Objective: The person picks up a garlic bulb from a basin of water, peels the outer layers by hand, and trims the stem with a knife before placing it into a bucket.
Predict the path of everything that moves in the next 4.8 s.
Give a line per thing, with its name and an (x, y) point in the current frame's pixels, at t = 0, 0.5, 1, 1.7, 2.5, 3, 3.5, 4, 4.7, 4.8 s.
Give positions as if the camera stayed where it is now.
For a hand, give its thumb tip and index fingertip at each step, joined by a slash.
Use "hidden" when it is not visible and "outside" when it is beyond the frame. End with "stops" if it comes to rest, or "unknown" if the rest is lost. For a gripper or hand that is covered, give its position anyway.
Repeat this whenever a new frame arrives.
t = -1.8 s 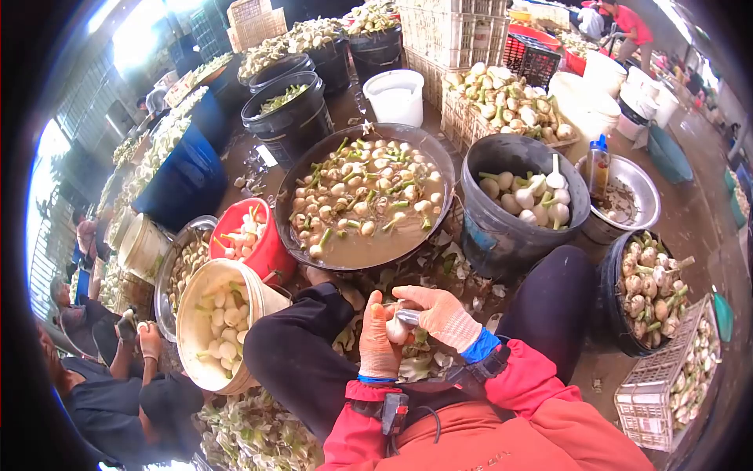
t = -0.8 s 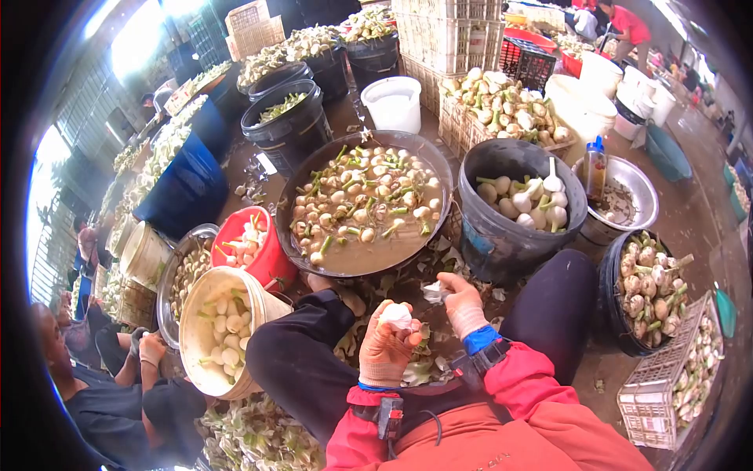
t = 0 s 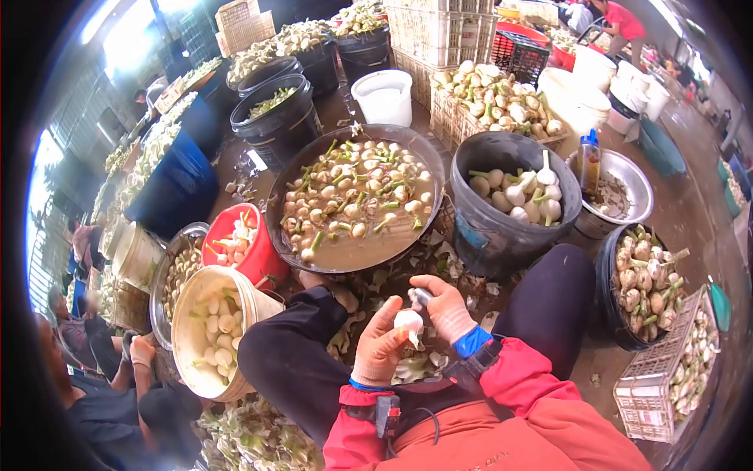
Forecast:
small metal knife: (422, 296) (416, 294) (423, 285) (428, 279) (418, 300) (412, 294) (417, 293) (421, 291) (422, 289) (435, 279)
small white garlic bulb: (408, 323) (222, 294) hidden hidden hidden hidden hidden hidden hidden hidden
garlic bulb with thin green stem: hidden hidden hidden (404, 262) (411, 300) (406, 294) (405, 298) (398, 298) (400, 312) (411, 315)
left hand: (402, 329)/(398, 300) (214, 285)/(237, 251) (399, 210)/(387, 210) (403, 261)/(400, 249) (418, 309)/(405, 268) (408, 300)/(399, 287) (419, 312)/(387, 276) (375, 290)/(400, 285) (393, 296)/(401, 300) (405, 304)/(407, 294)
right hand: (420, 298)/(412, 281) (415, 297)/(410, 279) (418, 281)/(419, 270) (427, 275)/(431, 261) (413, 295)/(407, 280) (412, 291)/(405, 275) (412, 286)/(407, 277) (417, 285)/(408, 278) (415, 286)/(408, 279) (428, 276)/(425, 270)

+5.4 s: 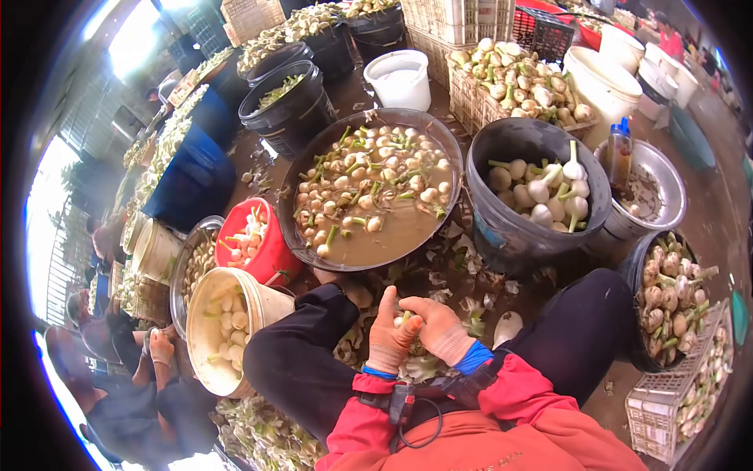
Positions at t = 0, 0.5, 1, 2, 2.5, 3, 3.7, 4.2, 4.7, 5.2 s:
small metal knife: (442, 289) (440, 292) (452, 282) (401, 299) (428, 281) (435, 301) (428, 303) (429, 293) (425, 302) (436, 294)
garlic bulb with thin green stem: (404, 321) (410, 289) (386, 286) hidden hidden hidden hidden hidden hidden hidden
garlic bulb with long green stem: hidden hidden hidden hidden (399, 251) (422, 312) (414, 314) (406, 305) (389, 305) (410, 313)
left hand: (422, 321)/(390, 291) (368, 294)/(388, 291) (363, 280)/(382, 279) (348, 253)/(343, 247) (408, 264)/(407, 238) (425, 318)/(413, 291) (417, 317)/(411, 293) (381, 306)/(415, 304) (363, 304)/(393, 301) (384, 309)/(422, 306)
right hand: (417, 317)/(404, 302) (434, 291)/(428, 268) (434, 290)/(434, 256) (402, 298)/(395, 290) (428, 280)/(429, 264) (435, 302)/(426, 282) (426, 306)/(419, 280) (427, 295)/(426, 272) (429, 301)/(425, 282) (433, 295)/(428, 270)

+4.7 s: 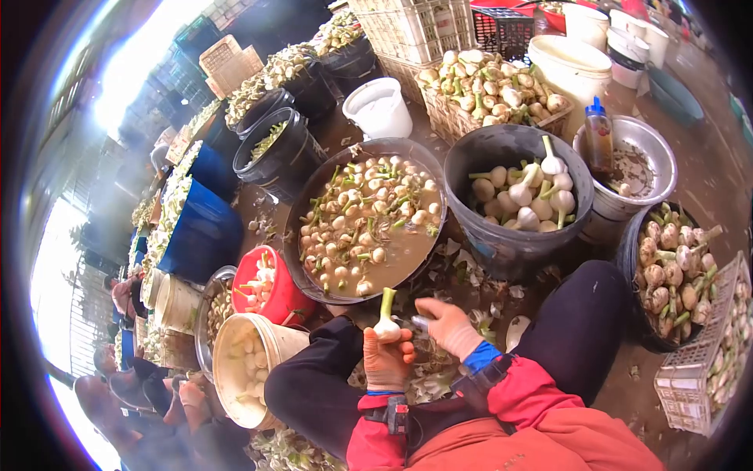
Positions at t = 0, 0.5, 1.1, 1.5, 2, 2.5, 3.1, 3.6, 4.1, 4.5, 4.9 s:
small metal knife: (421, 323) (428, 314) (414, 337) (415, 329) (417, 318) (410, 339) (406, 342) (434, 303) (425, 314) (442, 293) (413, 328)
garlic bulb with long green stem: (387, 330) (407, 335) (403, 341) (422, 341) (401, 339) (388, 345) (398, 342) (410, 337) (415, 337) (403, 320) (411, 334)
left hand: (362, 332)/(390, 325) (382, 334)/(417, 327) (410, 343)/(407, 341) (421, 343)/(415, 340) (376, 337)/(377, 321) (388, 333)/(396, 316) (377, 330)/(391, 312) (374, 333)/(384, 313) (394, 333)/(390, 312) (360, 336)/(378, 317) (375, 333)/(404, 321)
right hand: (424, 321)/(419, 303) (425, 315)/(417, 292) (411, 336)/(400, 323) (430, 322)/(422, 312) (413, 317)/(412, 302) (407, 338)/(397, 328) (408, 341)/(394, 322) (427, 300)/(423, 289) (416, 314)/(412, 305) (445, 286)/(447, 272) (417, 327)/(407, 318)

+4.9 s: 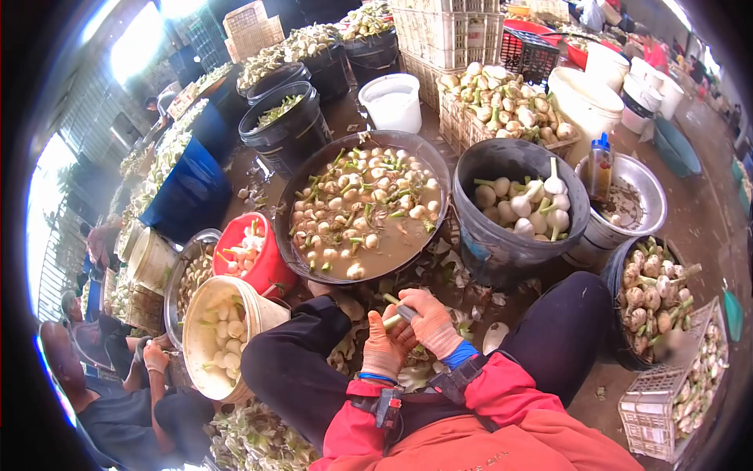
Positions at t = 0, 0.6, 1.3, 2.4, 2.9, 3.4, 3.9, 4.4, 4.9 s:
small metal knife: (407, 313) (399, 321) (403, 307) hidden hidden hidden (418, 303) stops
garlic bulb with long green stem: (402, 319) (206, 309) hidden hidden hidden hidden hidden hidden hidden
large garlic bulb with thick stem: hidden hidden hidden hidden (415, 289) (417, 305) (399, 308) (402, 312) (394, 312)
left hand: (368, 314)/(396, 307) (230, 283)/(252, 244) (385, 267)/(377, 266) (368, 272)/(360, 265) (410, 300)/(408, 286) (421, 331)/(408, 307) (389, 316)/(395, 293) (389, 314)/(397, 295) (371, 302)/(393, 295)
right hand: (410, 313)/(402, 303) (400, 317)/(396, 301) (403, 308)/(396, 294) (393, 307)/(391, 303) (415, 287)/(416, 275) (408, 294)/(405, 285) (414, 301)/(410, 288) (417, 309)/(408, 290) (424, 304)/(411, 284)

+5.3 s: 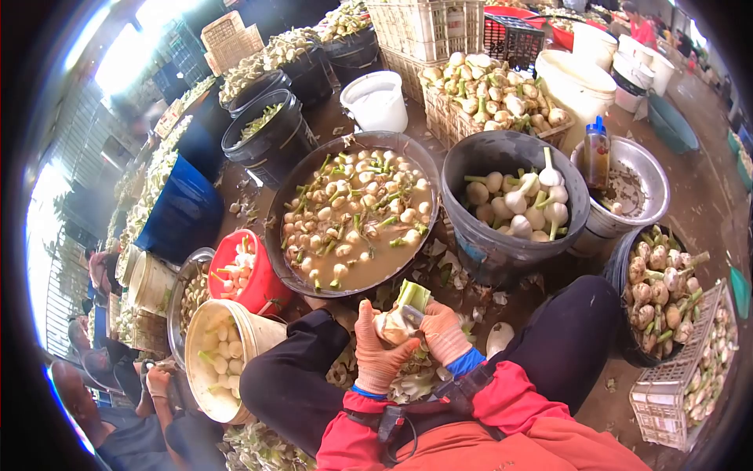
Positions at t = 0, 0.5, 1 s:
small metal knife: (412, 316) (411, 320) (444, 292)
large garlic bulb with thick stem: (394, 326) (385, 320) (404, 348)
left hand: (410, 343)/(369, 303) (380, 326)/(367, 302) (388, 364)/(401, 314)
right hand: (412, 318)/(405, 308) (404, 317)/(399, 299) (439, 289)/(440, 279)

